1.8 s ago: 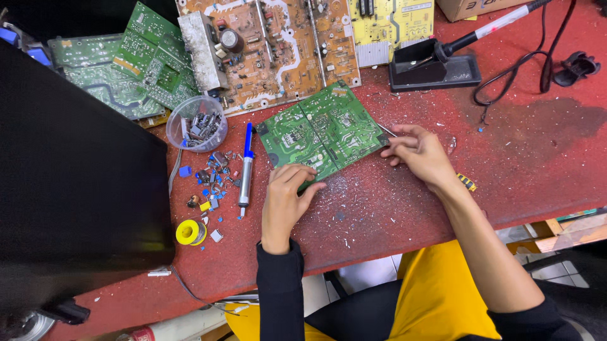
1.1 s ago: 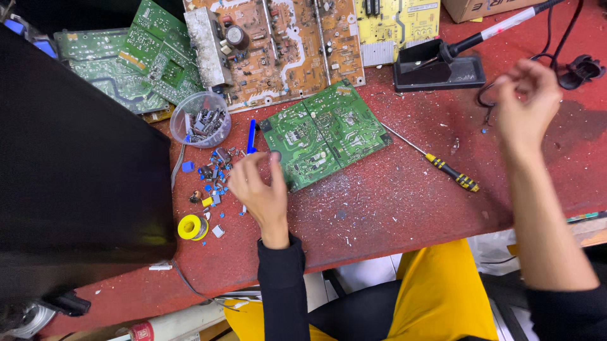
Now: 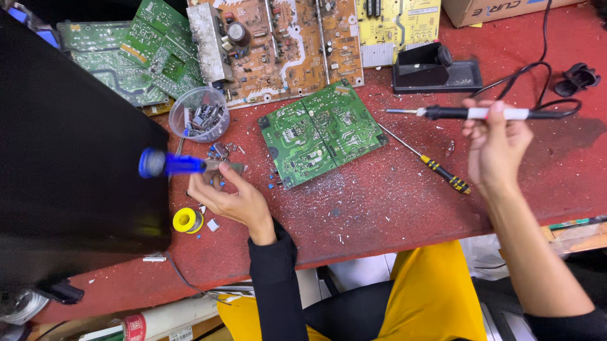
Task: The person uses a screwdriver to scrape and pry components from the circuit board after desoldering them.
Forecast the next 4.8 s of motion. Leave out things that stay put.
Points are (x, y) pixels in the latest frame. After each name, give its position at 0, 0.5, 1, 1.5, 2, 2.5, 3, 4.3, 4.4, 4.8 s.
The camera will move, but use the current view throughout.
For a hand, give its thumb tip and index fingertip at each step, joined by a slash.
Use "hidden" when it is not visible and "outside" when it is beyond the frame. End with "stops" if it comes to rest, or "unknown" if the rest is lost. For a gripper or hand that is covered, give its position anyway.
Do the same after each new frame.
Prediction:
blue and silver desoldering pump: (194, 166) (270, 118) (276, 104) (300, 103) (317, 105) (275, 105) stops
black and white soldering iron: (471, 113) (464, 93) (457, 93) (445, 96) stops
left hand: (218, 167)/(197, 169) (268, 119)/(253, 110) (256, 110)/(256, 115) (289, 108)/(282, 106) (312, 111)/(304, 110) (263, 110)/(255, 109) (262, 110)/(256, 114) (263, 108)/(254, 107) stops
right hand: (496, 105)/(482, 106) (476, 81)/(478, 84) (471, 79)/(466, 86) (457, 84)/(454, 90) stops

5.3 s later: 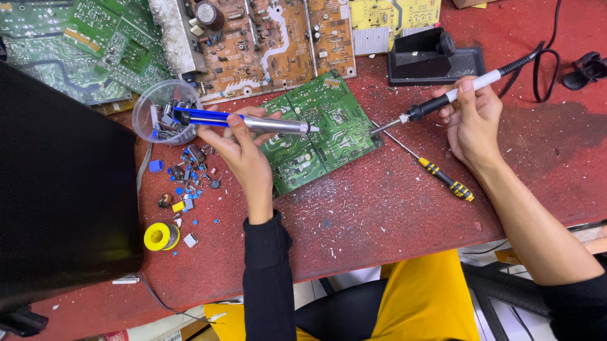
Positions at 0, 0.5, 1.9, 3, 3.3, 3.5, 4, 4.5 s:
left hand: (230, 119)/(225, 118) (222, 119)/(220, 121) (219, 120)/(214, 118) (221, 120)/(220, 123) (223, 119)/(210, 111) stops
right hand: (465, 82)/(458, 90) (462, 82)/(457, 88) (466, 80)/(461, 87) (456, 78)/(453, 85) (453, 77)/(442, 82) stops

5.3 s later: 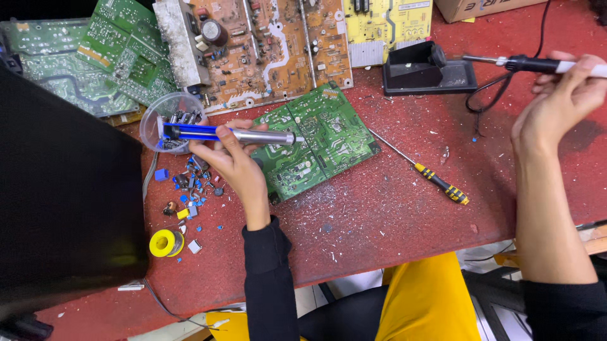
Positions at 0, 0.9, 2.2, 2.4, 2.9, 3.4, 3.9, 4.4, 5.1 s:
green circuit board: (313, 141) (313, 141) (305, 130) (305, 131) (304, 131) (304, 130) (301, 130) stops
blue and silver desoldering pump: (233, 134) (226, 150) (223, 164) stops
black and white soldering iron: (558, 66) (475, 41) stops
left hand: (219, 129)/(211, 125) (244, 141)/(202, 130) (316, 161)/(297, 145) (316, 161)/(297, 145) (316, 163)/(297, 144) (315, 162)/(297, 143) (313, 166)/(296, 144) (310, 161)/(290, 141) (306, 162)/(287, 144)
right hand: (591, 63)/(579, 65) (485, 45)/(503, 39) (357, 144)/(371, 123) (354, 145)/(369, 122) (361, 149)/(375, 126) (354, 147)/(358, 143) (356, 156)/(361, 156) (349, 152)/(366, 133) (347, 157)/(367, 138)

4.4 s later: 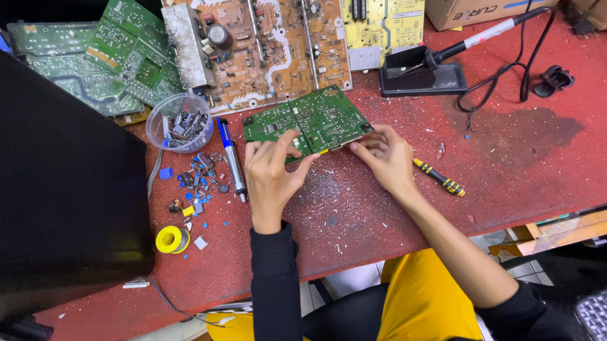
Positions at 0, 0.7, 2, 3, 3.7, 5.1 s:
yellow and black screwdriver: (416, 162) (416, 162) (418, 164) (431, 162) (429, 160) (434, 142)
left hand: (318, 154)/(300, 133) (314, 155)/(297, 137) (313, 153)/(300, 138) (309, 145)/(296, 132) (321, 156)/(306, 152) (304, 134)/(297, 128)
right hand: (353, 148)/(367, 130) (350, 153)/(368, 135) (418, 171)/(429, 153) (429, 168)/(430, 157) (433, 168)/(432, 157) (369, 133)/(372, 116)

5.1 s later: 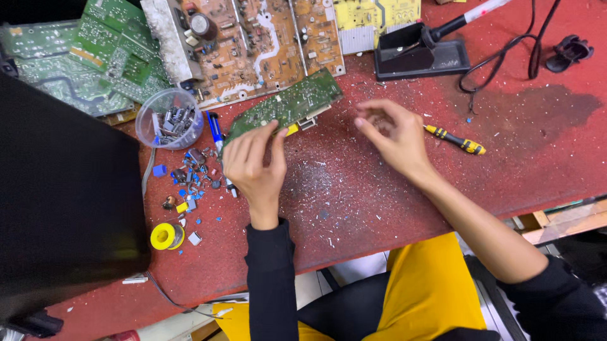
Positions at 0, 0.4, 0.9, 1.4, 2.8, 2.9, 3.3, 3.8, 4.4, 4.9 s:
left hand: (284, 128)/(276, 122) (285, 126)/(277, 122) (289, 127)/(282, 124) (294, 131)/(289, 133) (302, 126)/(299, 128) (301, 125)/(298, 128) (301, 131)/(299, 133) (298, 129)/(297, 131) (279, 123)/(275, 123) (276, 126)/(271, 126)
right hand: (356, 123)/(359, 105) (335, 103)/(337, 97) (335, 108)/(347, 94) (340, 112)/(354, 104) (335, 119)/(333, 121) (335, 119)/(332, 121) (338, 122)/(334, 123) (336, 119)/(333, 118) (327, 116)/(325, 103) (320, 123)/(319, 106)

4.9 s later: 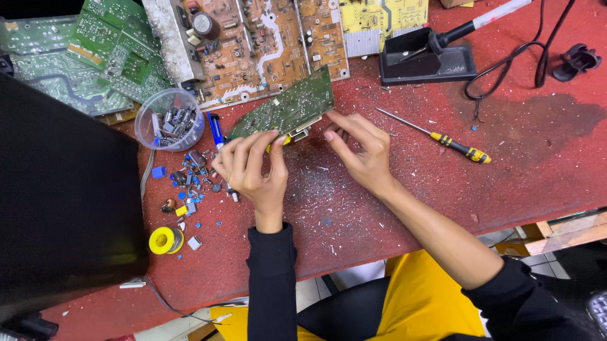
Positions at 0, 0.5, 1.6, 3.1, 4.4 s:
green circuit board: (283, 110) (288, 116) (300, 129) (296, 126) (297, 132)
left hand: (282, 133)/(277, 132) (295, 140)/(290, 138) (326, 171)/(319, 165) (322, 158)/(325, 148) (327, 168)/(329, 159)
right hand: (327, 130)/(326, 113) (341, 125)/(331, 120) (367, 132)/(362, 120) (351, 139)/(352, 134) (442, 102)/(437, 94)

